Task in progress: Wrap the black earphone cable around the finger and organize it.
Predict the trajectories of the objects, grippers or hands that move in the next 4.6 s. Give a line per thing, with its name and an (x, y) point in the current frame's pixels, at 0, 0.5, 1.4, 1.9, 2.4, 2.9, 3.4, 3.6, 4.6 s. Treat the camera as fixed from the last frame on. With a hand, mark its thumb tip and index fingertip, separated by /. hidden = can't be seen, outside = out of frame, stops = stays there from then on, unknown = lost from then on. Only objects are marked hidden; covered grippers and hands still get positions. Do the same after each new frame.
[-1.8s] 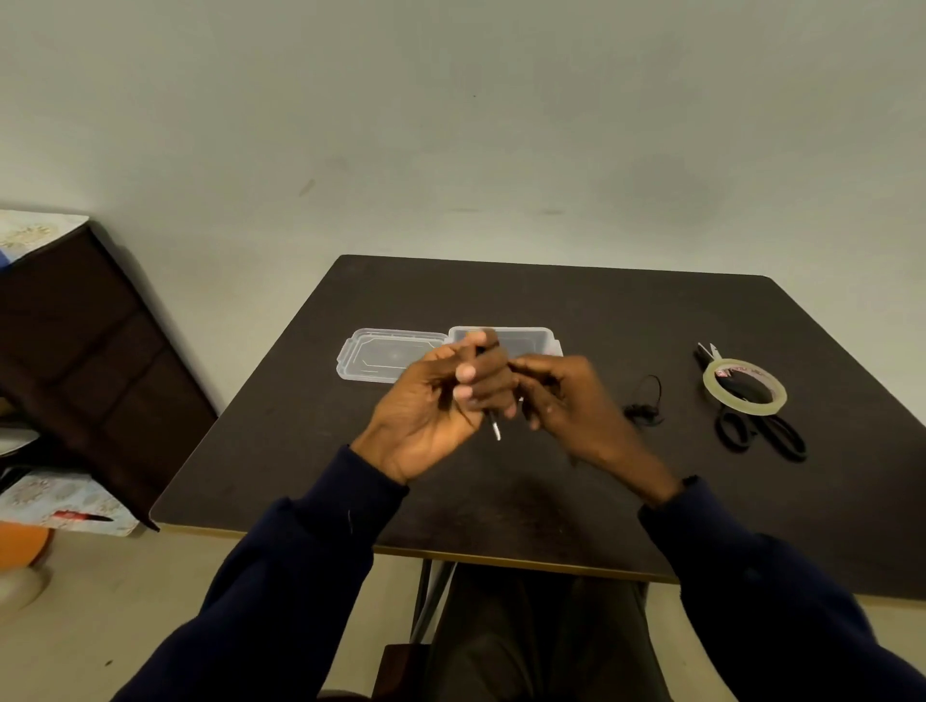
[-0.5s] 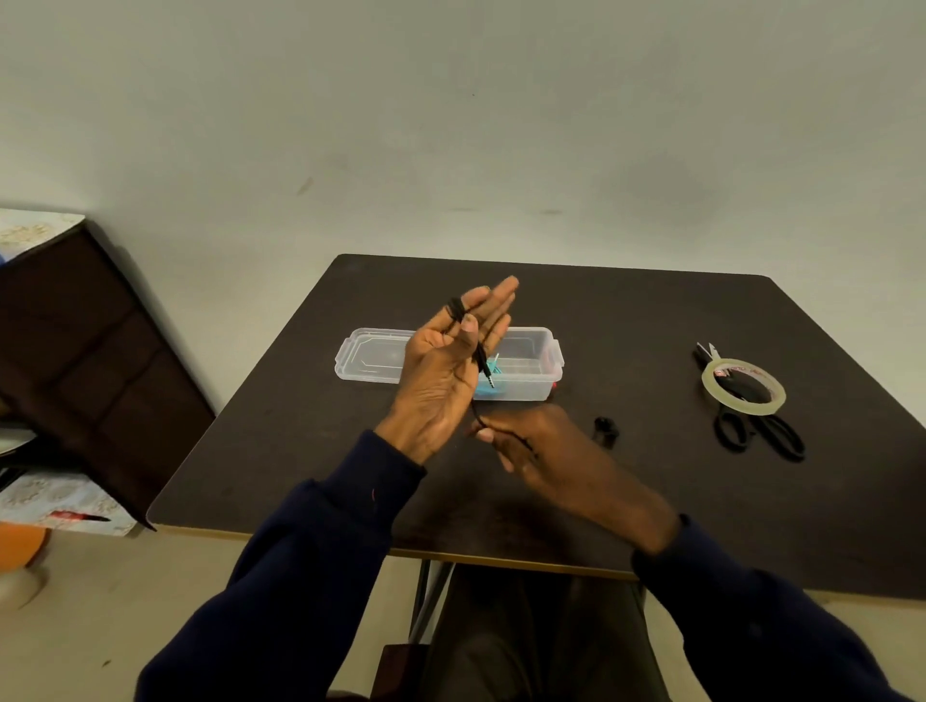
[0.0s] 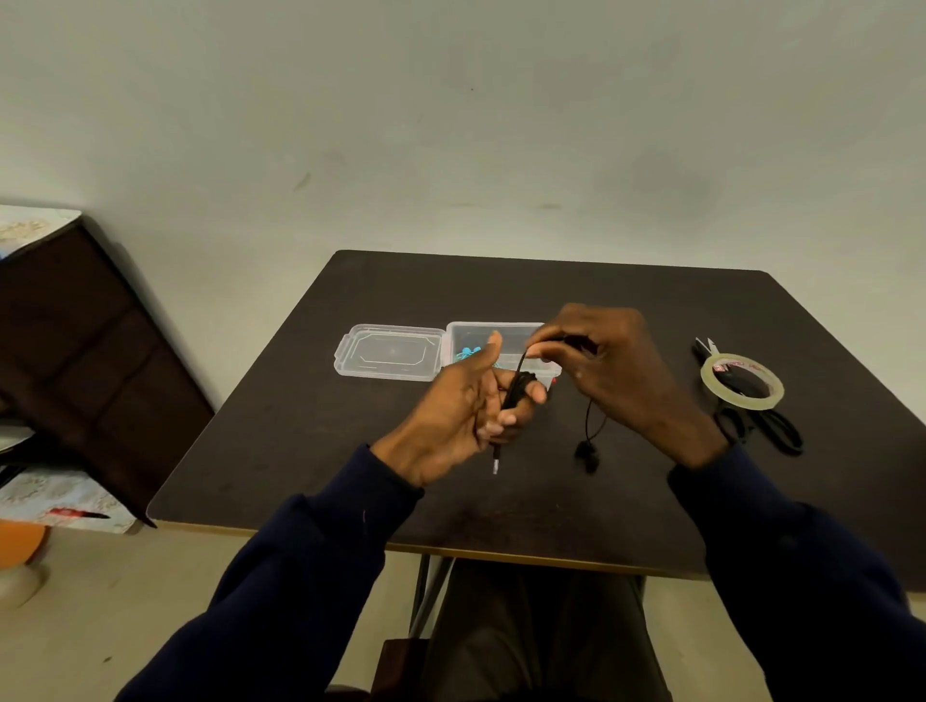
black earphones: (518, 386) (480, 352) (452, 345) (514, 377) (484, 351) (506, 369) (519, 362) (522, 357) (496, 383)
left hand: (501, 336)/(544, 402) (473, 316)/(498, 322) (438, 303)/(456, 307) (510, 335)/(523, 388) (468, 301)/(466, 288) (517, 328)/(521, 375) (515, 338)/(515, 372) (512, 336)/(506, 366) (512, 327)/(508, 390)
right hand: (532, 346)/(528, 343) (498, 408)/(478, 403) (520, 419)/(506, 411) (545, 286)/(535, 287) (512, 386)/(495, 392) (527, 364)/(515, 364) (533, 355)/(523, 360) (529, 384)/(506, 376) (517, 367)/(512, 350)

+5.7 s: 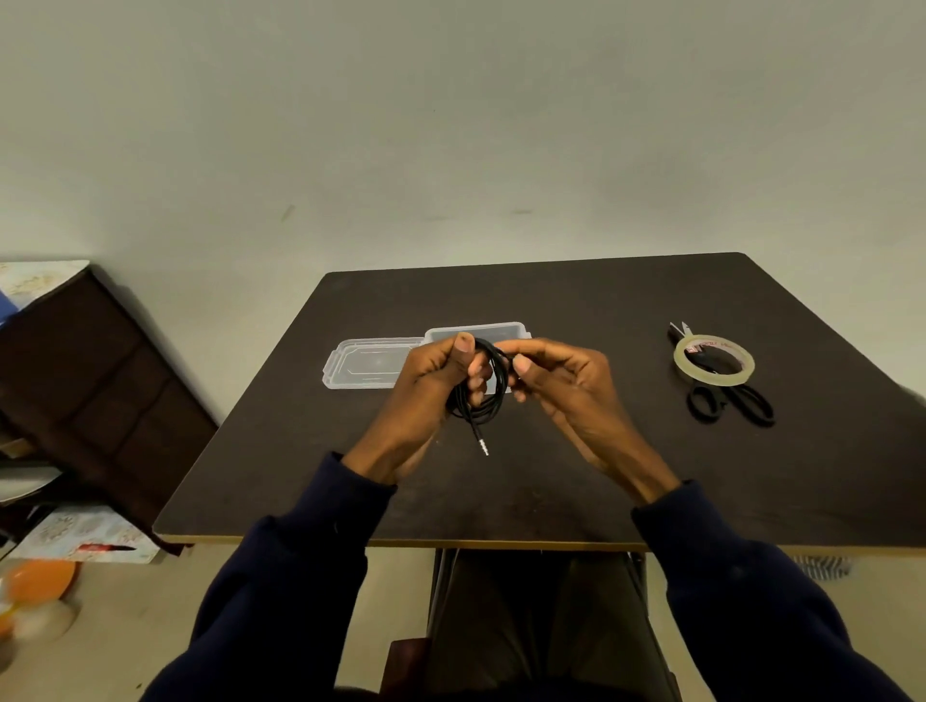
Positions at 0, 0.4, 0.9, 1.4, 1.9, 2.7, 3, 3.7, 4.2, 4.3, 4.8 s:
black earphones: (480, 382) (489, 375) (492, 384) (493, 383) (496, 393) (487, 399) (486, 397) (492, 401) (495, 402) stops
left hand: (473, 333)/(480, 376) (471, 326)/(495, 368) (473, 339)/(488, 384) (481, 346)/(495, 371) (478, 355)/(491, 392) (483, 358)/(481, 394) (479, 358)/(484, 396) (480, 363)/(493, 390) (488, 364)/(497, 379) (485, 365)/(495, 374) (485, 373)/(493, 383)
right hand: (519, 360)/(502, 348) (513, 368)/(489, 371) (507, 386)/(510, 363) (488, 381)/(499, 359) (518, 392)/(512, 374) (516, 398)/(513, 387) (541, 396)/(529, 386) (515, 399)/(485, 391) (501, 392)/(492, 377) (501, 392)/(489, 386) (507, 404)/(506, 383)

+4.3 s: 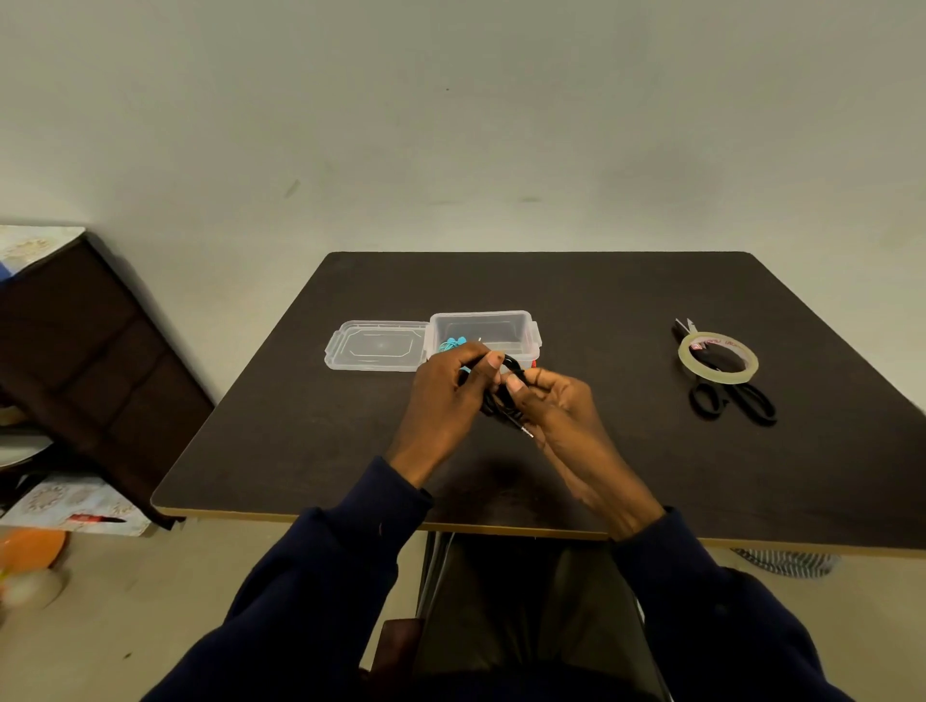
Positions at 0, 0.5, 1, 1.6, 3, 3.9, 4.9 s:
black earphones: (502, 392) (505, 396) (509, 393) (505, 389) (509, 375) (508, 364) (522, 373)
left hand: (493, 352)/(502, 362) (493, 360)/(500, 371) (497, 359)/(503, 376) (491, 354)/(500, 364) (501, 333)/(509, 370) (496, 319)/(507, 350) (520, 339)/(537, 361)
right hand: (508, 380)/(496, 373) (513, 392)/(513, 371) (523, 384)/(526, 363) (528, 380)/(504, 367) (539, 373)/(535, 369) (544, 377)/(546, 362) (609, 378)/(605, 364)

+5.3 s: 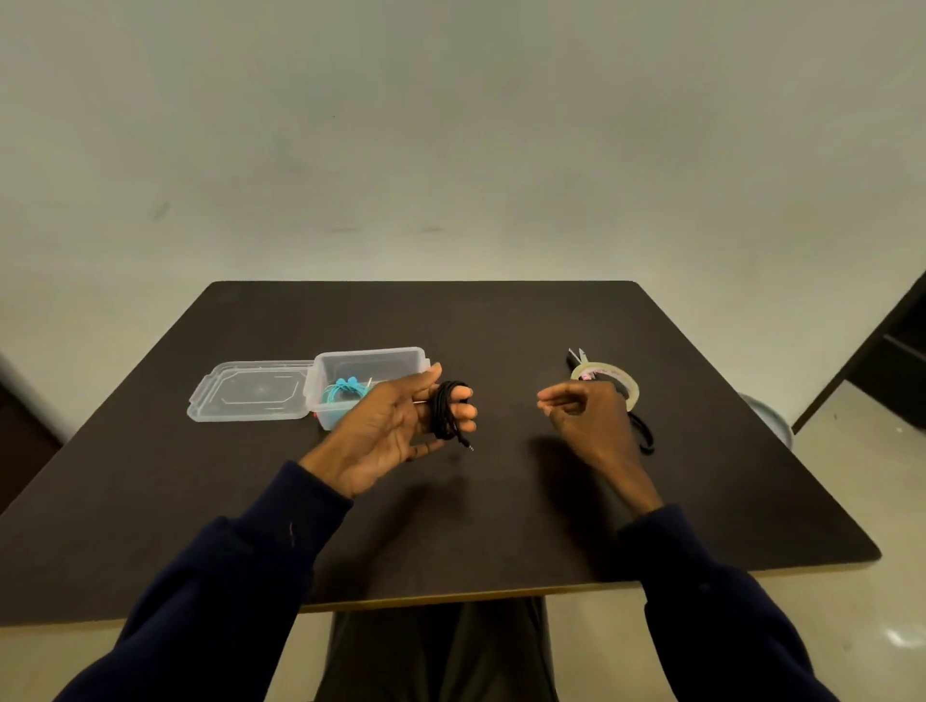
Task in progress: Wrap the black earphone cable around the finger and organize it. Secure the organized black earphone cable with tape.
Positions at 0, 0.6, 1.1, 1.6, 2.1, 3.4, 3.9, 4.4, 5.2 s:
black earphones: (447, 411) (492, 387) (472, 382) (431, 390) (419, 407) (400, 414) (387, 418) (375, 416) (372, 421)
roll of clear tape: (606, 385) (603, 384) (565, 367) (483, 433) (478, 449) (461, 452) (452, 449) (432, 455) (435, 458)
left hand: (442, 373)/(470, 394) (483, 352)/(509, 372) (474, 365)/(489, 366) (465, 411)/(459, 376) (454, 432)/(446, 394) (441, 435)/(418, 400) (423, 437)/(411, 406) (418, 439)/(403, 402) (408, 440)/(394, 413)
right hand: (547, 407)/(541, 396) (593, 396)/(591, 375) (561, 383)/(565, 356) (497, 424)/(489, 407) (467, 420)/(471, 423) (467, 427)/(454, 444) (481, 436)/(453, 439) (425, 425)/(424, 444) (445, 438)/(428, 447)

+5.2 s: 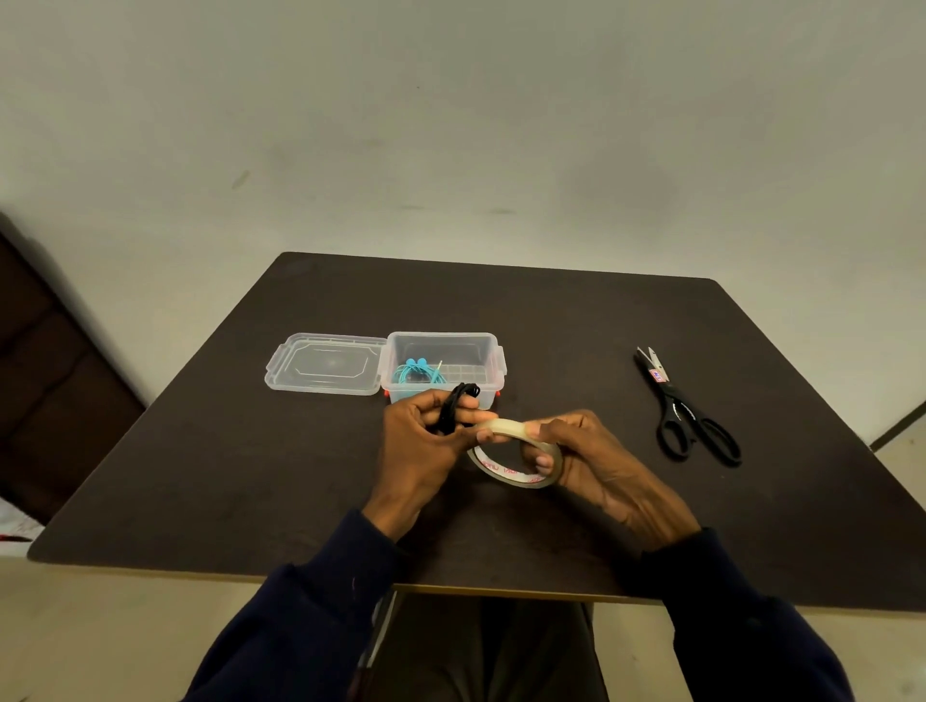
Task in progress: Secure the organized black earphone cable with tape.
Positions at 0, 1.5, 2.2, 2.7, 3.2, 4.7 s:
black earphones: (451, 408) (413, 408) (408, 394) stops
roll of clear tape: (515, 453) (479, 444) (471, 440) (467, 436) (469, 435) (455, 435)
left hand: (488, 431)/(473, 402) (446, 431)/(434, 402) (451, 415)/(435, 386) (441, 411)/(427, 386) (432, 413)/(421, 381) (441, 419)/(427, 388)
right hand: (524, 433)/(504, 440) (503, 428)/(475, 427) (481, 413)/(469, 429) (495, 428)/(473, 422) (481, 414)/(467, 427) (453, 408)/(448, 433)

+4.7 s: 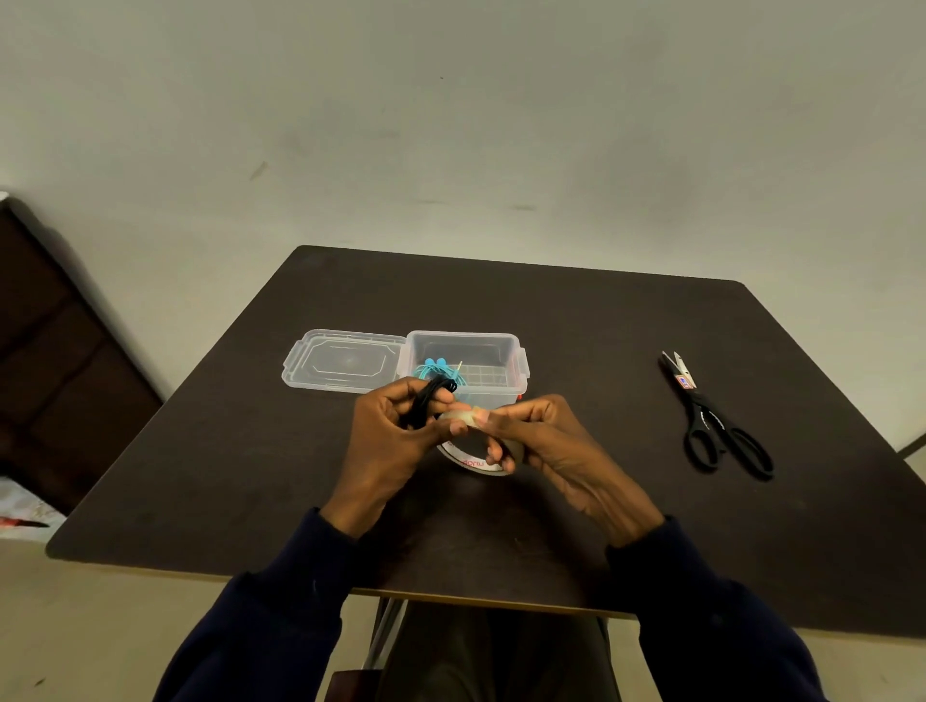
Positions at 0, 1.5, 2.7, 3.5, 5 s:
black earphones: (424, 401) (418, 405) (423, 407) (417, 405) (461, 413)
roll of clear tape: (479, 441) (474, 451) (478, 455) (477, 449) (510, 426)
left hand: (464, 424)/(449, 391) (458, 429)/(444, 397) (462, 431)/(446, 399) (453, 422)/(441, 395) (486, 401)/(474, 398)
right hand: (478, 414)/(471, 439) (496, 443)/(470, 450) (493, 446)/(469, 451) (484, 438)/(464, 434) (489, 452)/(481, 435)

